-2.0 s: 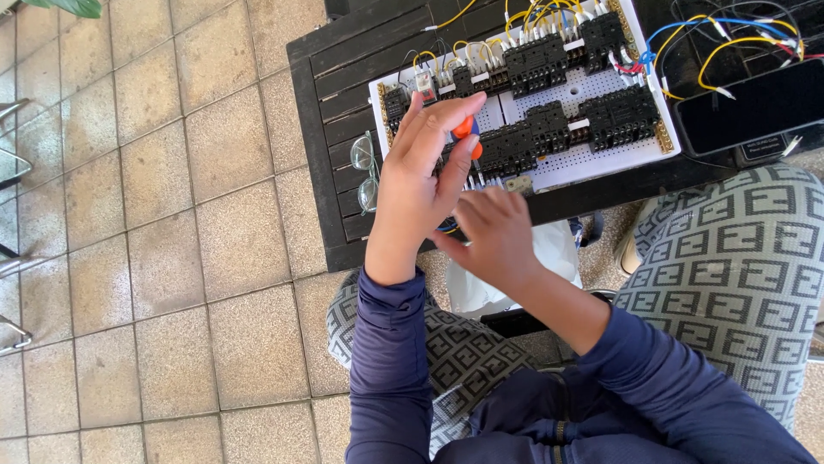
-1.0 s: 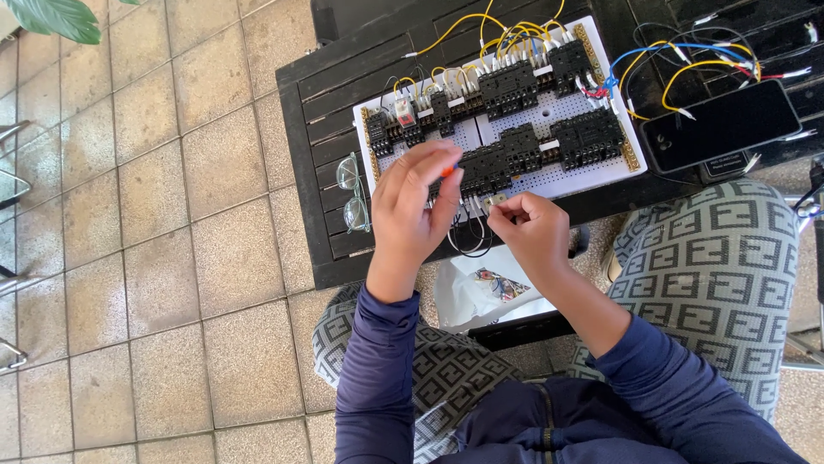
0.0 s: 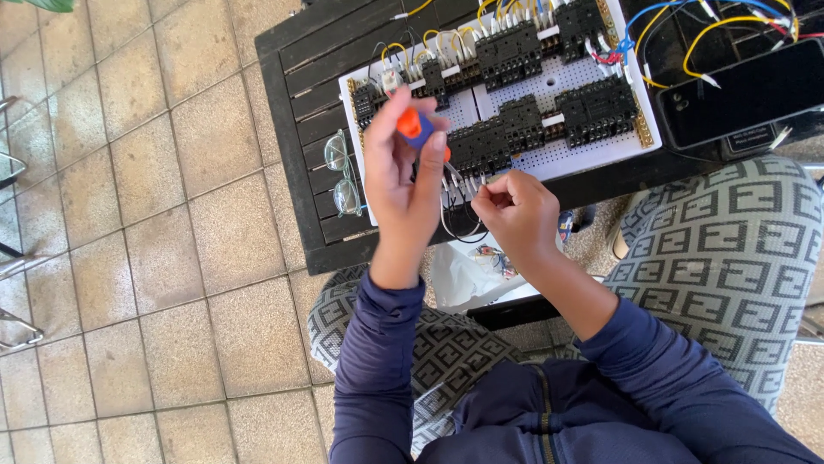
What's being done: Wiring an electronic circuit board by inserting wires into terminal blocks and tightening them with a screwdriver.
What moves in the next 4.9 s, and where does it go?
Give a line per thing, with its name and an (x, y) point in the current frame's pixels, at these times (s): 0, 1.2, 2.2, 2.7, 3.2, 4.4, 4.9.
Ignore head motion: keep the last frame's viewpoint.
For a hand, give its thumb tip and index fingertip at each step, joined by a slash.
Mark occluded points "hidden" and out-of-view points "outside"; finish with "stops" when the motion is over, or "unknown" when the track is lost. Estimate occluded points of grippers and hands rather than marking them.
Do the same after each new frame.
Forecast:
orange and blue screwdriver: (425, 137) (458, 146) (463, 154) (472, 159) (482, 164) (467, 159) (474, 149)
short yellow wire: (706, 28) (706, 28) (706, 28) (706, 28) (706, 28) (706, 28) (726, 17)
left hand: (438, 139)/(409, 94) (472, 150)/(457, 117) (491, 163)/(470, 117) (484, 154)/(491, 129) (475, 163)/(498, 122) (455, 161)/(464, 125) (449, 158)/(457, 127)
right hand: (489, 187)/(490, 191) (487, 188)/(488, 191) (493, 180)/(495, 190) (487, 182)/(491, 186) (486, 182)/(493, 186) (692, 68)/(712, 52) (685, 58)/(700, 70)

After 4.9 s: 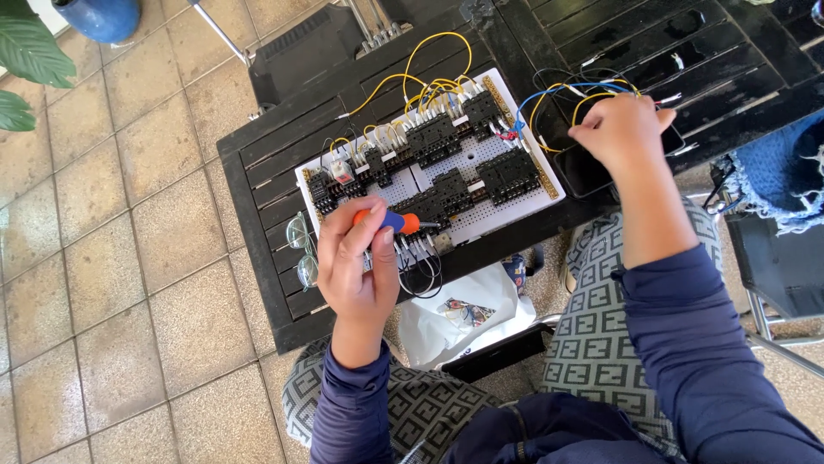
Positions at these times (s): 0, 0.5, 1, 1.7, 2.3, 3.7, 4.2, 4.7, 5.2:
orange and blue screwdriver: (398, 223) (438, 243) (378, 283) (393, 317) (353, 266) (329, 255) stops
short yellow wire: (586, 99) (440, 198) (420, 222) (463, 295) (457, 283) (438, 282) (440, 287) (431, 289) (432, 290)
left hand: (380, 232)/(381, 208) (465, 231)/(468, 205) (366, 221)/(383, 213) (444, 258)/(450, 278) (343, 252)/(338, 200) (321, 249)/(295, 216) (317, 252)/(293, 219) (313, 250)/(296, 220) (323, 246)/(308, 222)
right hand: (567, 129)/(581, 136) (462, 234)/(463, 228) (468, 221)/(473, 220) (435, 243)/(426, 246) (436, 245)/(432, 241) (416, 254)/(411, 248) (416, 262)/(413, 254) (417, 256)/(416, 244) (409, 251)/(429, 249)

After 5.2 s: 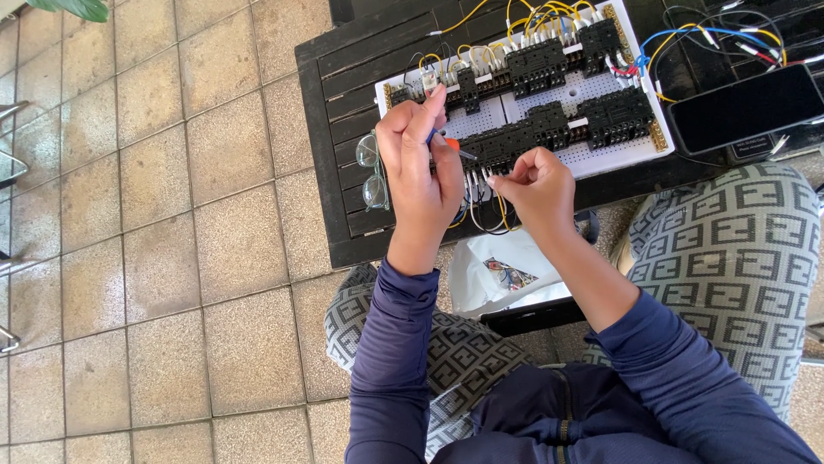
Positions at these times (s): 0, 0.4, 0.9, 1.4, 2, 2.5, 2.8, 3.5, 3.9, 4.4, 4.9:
orange and blue screwdriver: (442, 140) (445, 139) (453, 139) (467, 136) (472, 128) (476, 121) (481, 142) (497, 132) (509, 129) (525, 136) (521, 136)
short yellow wire: (506, 224) (506, 224) (503, 224) (504, 223) (502, 223) (502, 222) (499, 223) (525, 222) (523, 224) stops
left hand: (432, 135)/(435, 94) (434, 135)/(440, 94) (442, 135)/(451, 94) (452, 134)/(470, 87) (503, 126)/(512, 86) (486, 122)/(481, 84) (488, 136)/(504, 93) (508, 132)/(502, 80) (520, 134)/(529, 84) (523, 141)/(554, 95) (522, 141)/(549, 96)
right hand: (490, 179)/(515, 178) (489, 178)/(519, 176) (488, 179)/(515, 177) (491, 173)/(509, 169) (491, 173)/(507, 170) (488, 174)/(504, 170) (491, 177)/(503, 170) (558, 181)/(571, 169) (538, 185)/(550, 165) (526, 192)/(537, 166) (529, 193)/(536, 170)

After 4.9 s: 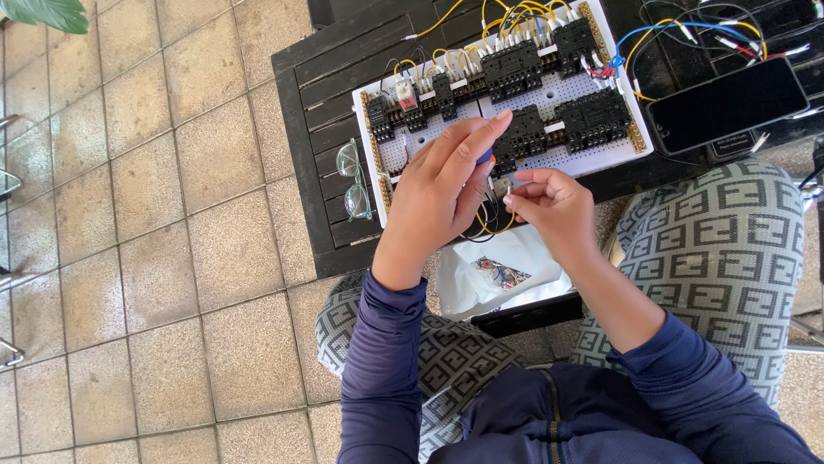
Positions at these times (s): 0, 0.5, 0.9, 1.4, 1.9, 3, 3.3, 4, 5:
orange and blue screwdriver: (485, 156) (486, 156) (487, 154) (485, 157) (493, 161) (491, 164) (489, 164) (489, 155) (503, 154)
right hand: (507, 202)/(514, 178) (500, 187)/(503, 181) (503, 187)/(498, 182) (506, 190)/(512, 176) (504, 187)/(516, 182) (506, 186)/(521, 173) (505, 184)/(522, 171) (498, 185)/(514, 168) (499, 181)/(514, 172)

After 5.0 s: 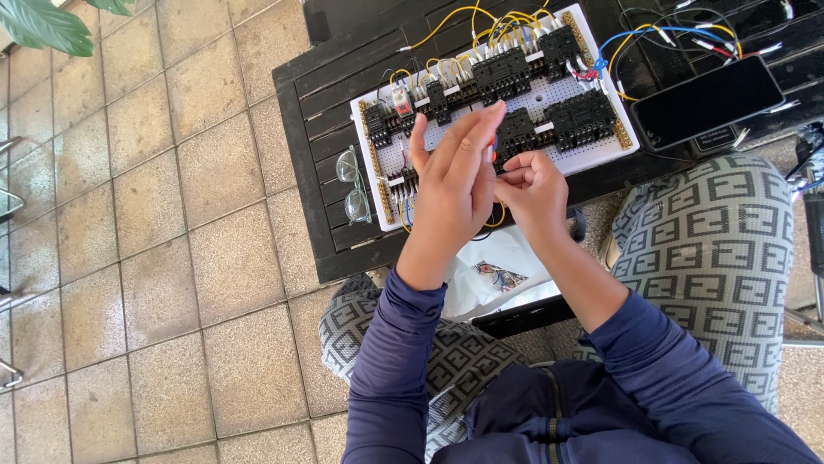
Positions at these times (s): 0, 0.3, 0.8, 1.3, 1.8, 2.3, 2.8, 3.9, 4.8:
orange and blue screwdriver: (493, 146) (472, 137) (482, 144) (495, 121) (494, 121) (488, 131) (500, 130) (483, 147) (475, 145)
black smartphone: (708, 102) (708, 102) (708, 102) (708, 102) (736, 111) (734, 95) outside outside outside
left hand: (488, 146)/(504, 107) (490, 145)/(499, 115) (496, 154)/(493, 101) (508, 134)/(502, 83) (505, 133)/(501, 81) (498, 146)/(493, 92) (506, 143)/(508, 96) (489, 158)/(497, 117) (485, 158)/(488, 119)
right hand: (493, 179)/(507, 171) (493, 182)/(507, 171) (540, 147)/(541, 134) (722, 145)/(699, 72) (697, 82)/(722, 42) (669, 121)/(710, 62) (823, 81)/(821, 22) (721, 45)/(736, 31) (702, 55)/(710, 57)

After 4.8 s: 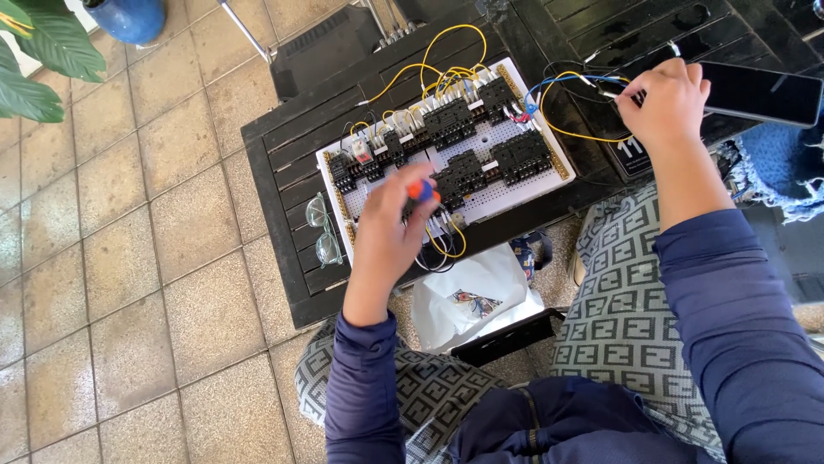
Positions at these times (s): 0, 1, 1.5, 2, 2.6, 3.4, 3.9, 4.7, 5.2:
orange and blue screwdriver: (422, 192) (383, 185) stops
short red wire: (636, 98) (453, 230) (444, 228) (436, 229) hidden hidden hidden hidden hidden
left hand: (434, 202)/(430, 169) (397, 188)/(365, 149) (403, 181)/(380, 145) stops
right hand: (620, 96)/(626, 97) (446, 222)/(445, 225) (444, 218)/(442, 224) (438, 222)/(436, 227) (435, 223)/(435, 230) (435, 223)/(437, 231) (438, 223)/(438, 232) (436, 218)/(435, 227) (436, 216)/(434, 225)

